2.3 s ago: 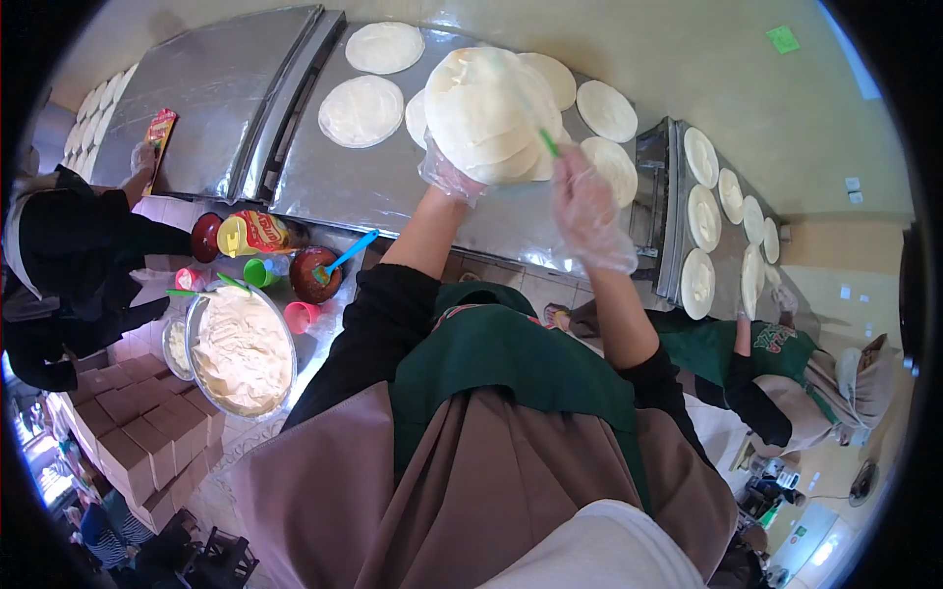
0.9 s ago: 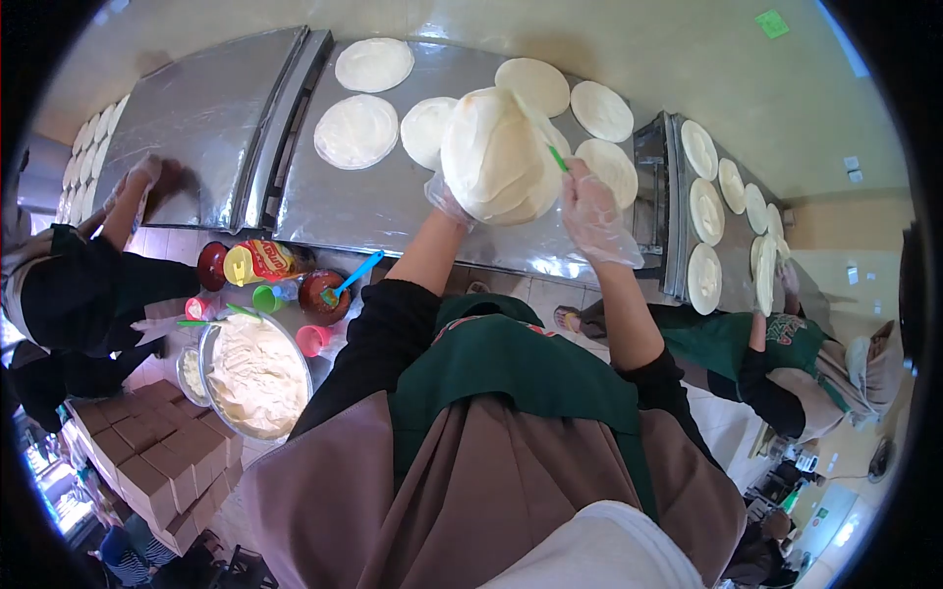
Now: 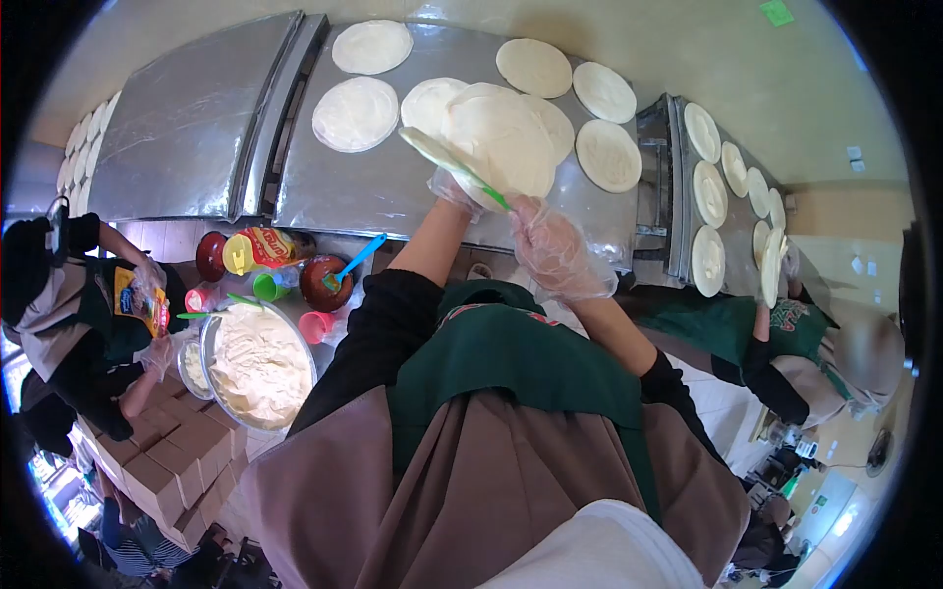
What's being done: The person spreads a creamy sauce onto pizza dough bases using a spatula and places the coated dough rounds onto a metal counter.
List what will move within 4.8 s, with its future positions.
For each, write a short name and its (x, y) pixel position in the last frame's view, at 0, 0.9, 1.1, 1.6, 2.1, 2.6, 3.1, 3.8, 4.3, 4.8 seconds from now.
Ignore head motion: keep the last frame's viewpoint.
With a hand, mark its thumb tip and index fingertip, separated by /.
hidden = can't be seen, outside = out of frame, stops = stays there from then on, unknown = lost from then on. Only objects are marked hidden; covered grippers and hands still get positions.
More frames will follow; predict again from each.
green-handled spatula: (463, 171) (514, 134) (465, 163) (481, 161) (493, 153) (551, 99) (565, 107) (571, 106) (553, 177) (571, 85)
sauce-coated pizza base: (498, 150) (495, 159) (506, 155) (503, 160) (498, 157) (497, 158) (480, 147) (456, 150) (424, 126) (428, 115)
left hand: (459, 123)/(490, 106) (451, 129)/(486, 113) (454, 130)/(492, 117) (449, 142)/(486, 120) (448, 130)/(487, 116) (452, 132)/(481, 112) (431, 129)/(464, 109) (416, 134)/(448, 114) (388, 112)/(427, 95) unknown
right hand: (516, 219)/(512, 204) (549, 186)/(550, 176) (523, 207)/(523, 194) (544, 198)/(543, 188) (559, 188)/(553, 182) (598, 138)/(591, 137) (603, 160)/(603, 147) (617, 148)/(614, 136) (608, 213)/(605, 201) (628, 134)/(623, 118)

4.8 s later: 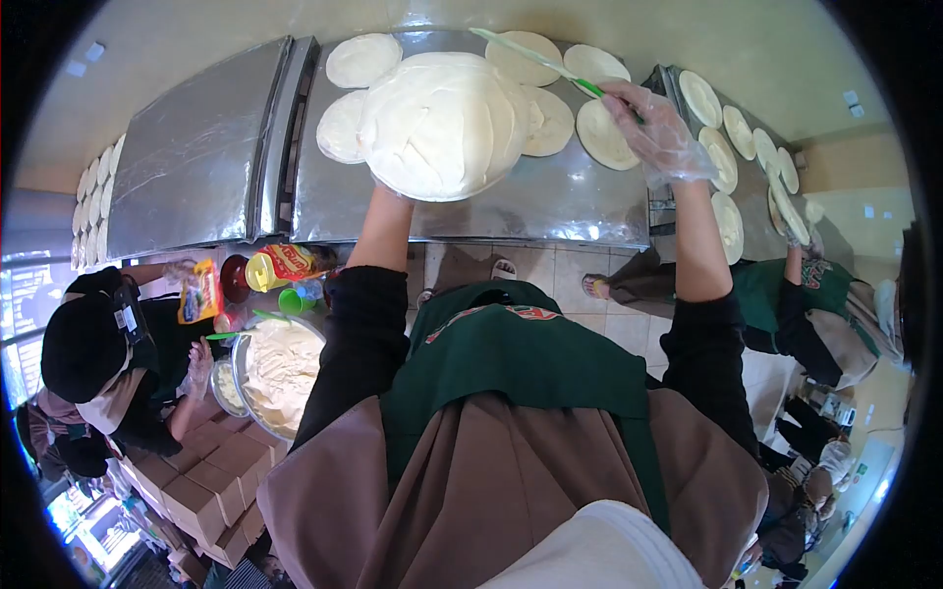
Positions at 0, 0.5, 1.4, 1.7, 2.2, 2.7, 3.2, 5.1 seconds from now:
green-handled spatula: (545, 63) (518, 155) (564, 82) (544, 117) (565, 90) (532, 154) (546, 108) (535, 138)
sauce-coated pizza base: (419, 115) (420, 103) (453, 99) (463, 98) (457, 90) (436, 82) hidden hidden
right hand: (609, 101)/(603, 87) (581, 183)/(569, 168) (618, 124)/(610, 106) (604, 152)/(596, 136) (613, 134)/(607, 121) (590, 193)/(582, 177) (605, 151)/(598, 137) (558, 164)/(557, 160)

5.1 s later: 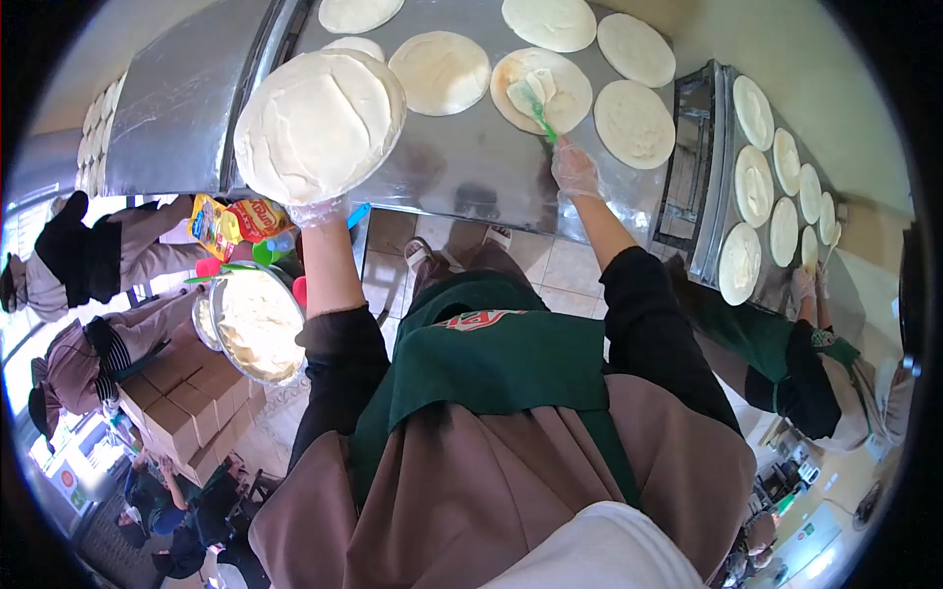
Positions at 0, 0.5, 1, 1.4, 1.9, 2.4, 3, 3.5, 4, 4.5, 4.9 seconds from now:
green-handled spatula: (538, 113) (531, 105) (420, 185) (451, 80) (455, 79) (462, 120) (480, 135) (515, 157) (565, 77) (536, 80) (548, 22)
sauce-coated pizza base: hidden hidden (291, 98) (313, 83) (322, 73) hidden hidden hidden hidden (367, 28) (374, 15)
right hand: (558, 149)/(560, 144) (564, 167)/(561, 157) (498, 218)/(487, 201) (538, 144)/(531, 121) (528, 161)/(521, 138) (526, 205)/(519, 180) (565, 194)/(560, 180) (575, 217)/(574, 198) (604, 153)/(599, 141) (570, 162)/(565, 146) (571, 100)/(570, 89)

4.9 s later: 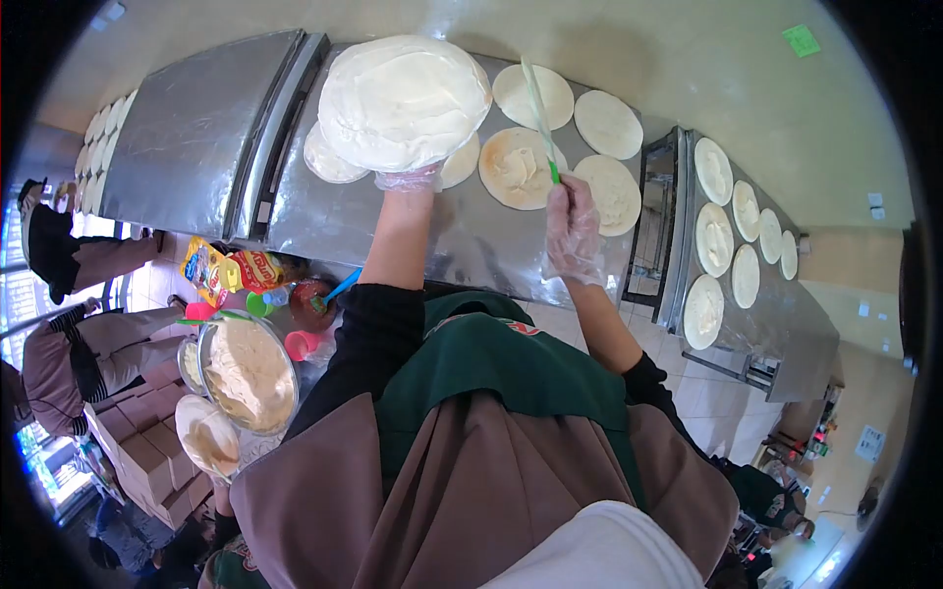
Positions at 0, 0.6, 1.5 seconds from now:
green-handled spatula: (542, 122) (533, 129) (563, 166)
sauce-coated pizza base: (404, 103) (399, 88) (446, 93)
left hand: (420, 120)/(399, 83) (374, 106)/(391, 80) (413, 91)/(434, 75)
right hand: (557, 189)/(556, 179) (548, 189)/(543, 184) (563, 212)/(558, 211)

